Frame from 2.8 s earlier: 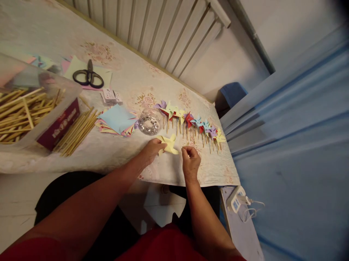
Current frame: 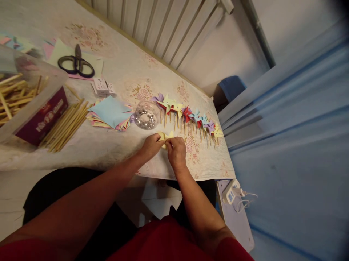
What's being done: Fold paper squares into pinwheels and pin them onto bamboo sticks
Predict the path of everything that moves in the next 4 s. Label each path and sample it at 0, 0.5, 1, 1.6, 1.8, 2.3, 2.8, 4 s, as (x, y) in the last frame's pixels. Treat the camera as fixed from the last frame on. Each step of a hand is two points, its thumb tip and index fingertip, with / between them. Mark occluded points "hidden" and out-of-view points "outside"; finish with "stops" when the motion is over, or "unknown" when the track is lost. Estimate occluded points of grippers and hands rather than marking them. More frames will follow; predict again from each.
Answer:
right hand: (167, 141)/(165, 144) (167, 142)/(165, 145) (166, 142)/(165, 145) (165, 141)/(172, 139) (166, 142)/(168, 144) (166, 143)/(166, 143) (166, 143)/(165, 142) (173, 142)/(172, 146)

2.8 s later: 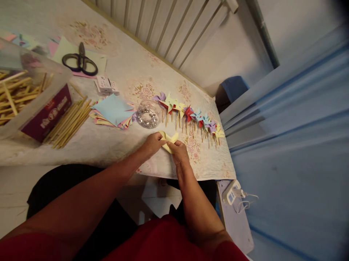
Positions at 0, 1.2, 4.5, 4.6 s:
yellow paper pinwheel: (168, 141) (167, 141) (162, 139) (161, 139)
right hand: (167, 142)/(166, 141) (175, 141)/(173, 145) (194, 151)/(195, 151) (202, 151)/(203, 152)

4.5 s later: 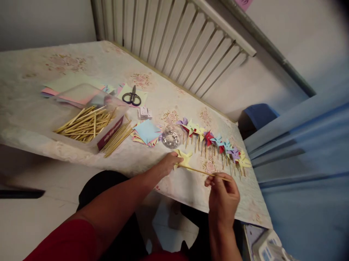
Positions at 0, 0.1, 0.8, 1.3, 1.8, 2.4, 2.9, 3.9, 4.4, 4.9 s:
yellow paper pinwheel: (183, 159) (183, 159) (183, 156) (184, 157) (184, 156) (184, 157) (179, 163) (177, 167) stops
thin bamboo stick: (204, 173) (211, 175) (196, 174) (200, 173) (209, 170) (210, 170) (218, 177) (238, 195) (236, 197) (234, 212)
left hand: (187, 159)/(184, 158) (187, 159)/(183, 158) (186, 157)/(184, 154) (186, 157)/(184, 154) (185, 156)/(183, 155) (185, 157)/(184, 155) (181, 163)/(181, 159) (180, 167)/(177, 162) stops
right hand: (215, 176)/(216, 176) (224, 178)/(225, 179) (200, 179)/(198, 173) (200, 174)/(199, 174) (208, 168)/(206, 163) (209, 168)/(208, 163) (218, 175)/(216, 177) (240, 197)/(236, 198) (238, 196)/(232, 193) (238, 199)/(231, 192)

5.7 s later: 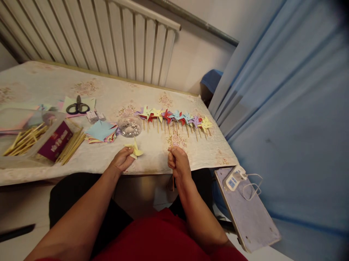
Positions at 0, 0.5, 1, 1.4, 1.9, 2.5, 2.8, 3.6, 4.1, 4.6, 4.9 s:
yellow paper pinwheel: (135, 150) (135, 150) (136, 151) (135, 151) (136, 151) (136, 150) (136, 151) (139, 150) (152, 158) (151, 161) (148, 163)
thin bamboo stick: (172, 162) (172, 164) (172, 165) (173, 165) (173, 165) (173, 165) (173, 166) (172, 167) (168, 173) (162, 179) (159, 182)
left hand: (136, 149)/(134, 148) (137, 149)/(135, 148) (136, 149)/(135, 147) (136, 150)/(135, 147) (136, 149)/(135, 147) (136, 149)/(135, 147) (137, 149)/(135, 147) (140, 150)/(140, 147) (153, 156)/(151, 156) (153, 159)/(149, 160) (152, 162)/(146, 162)
right hand: (171, 149)/(170, 150) (171, 148)/(170, 150) (170, 150)/(169, 149) (172, 149)/(170, 151) (172, 149)/(170, 149) (172, 149)/(170, 151) (170, 152)/(168, 148) (170, 151)/(169, 150) (164, 155)/(163, 154) (157, 161)/(158, 161) (153, 163)/(155, 163)

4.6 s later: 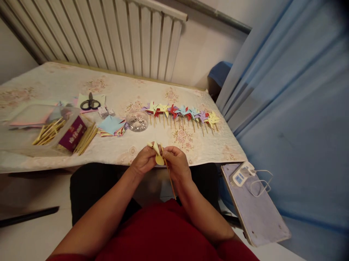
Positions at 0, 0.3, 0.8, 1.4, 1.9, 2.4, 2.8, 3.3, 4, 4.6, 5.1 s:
yellow paper pinwheel: (157, 152) (154, 154) (151, 156) (150, 156) (150, 156) (151, 156) (152, 156) (153, 156) (154, 155) (151, 156) (153, 152)
thin bamboo stick: (167, 169) (165, 171) (163, 173) (163, 174) (162, 173) (163, 173) (163, 173) (164, 173) (165, 174) (164, 174) (162, 165)
right hand: (163, 152)/(164, 152) (159, 154)/(161, 154) (156, 157)/(157, 157) (155, 156)/(157, 157) (154, 156)/(157, 156) (155, 157)/(158, 158) (157, 156)/(158, 158) (157, 157)/(159, 158) (158, 156)/(159, 158) (156, 158)/(157, 160) (159, 160)/(159, 160)

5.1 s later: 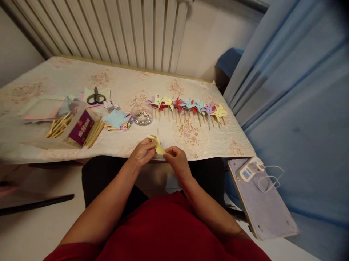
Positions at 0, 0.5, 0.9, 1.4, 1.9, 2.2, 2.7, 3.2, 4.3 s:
yellow paper pinwheel: (158, 145) (159, 142) (160, 141) (157, 139) (158, 135) (160, 125) (162, 116) stops
thin bamboo stick: (167, 158) (167, 156) (168, 155) (167, 155) (167, 151) (166, 141) (164, 131) stops
small metal thumbtack: hidden hidden hidden hidden hidden (160, 125) (162, 116) stops
left hand: (159, 143)/(156, 141) (162, 141)/(160, 139) (163, 140)/(160, 140) (159, 139)/(157, 138) (159, 135)/(157, 134) (152, 126)/(155, 130) (160, 132)/(159, 133) (160, 133)/(164, 125) (158, 131)/(161, 127)
right hand: (164, 153)/(164, 154) (167, 156)/(168, 157) (168, 156)/(169, 158) (169, 160)/(169, 161) (169, 155)/(169, 157) (168, 146)/(167, 148) (165, 135)/(164, 137) stops

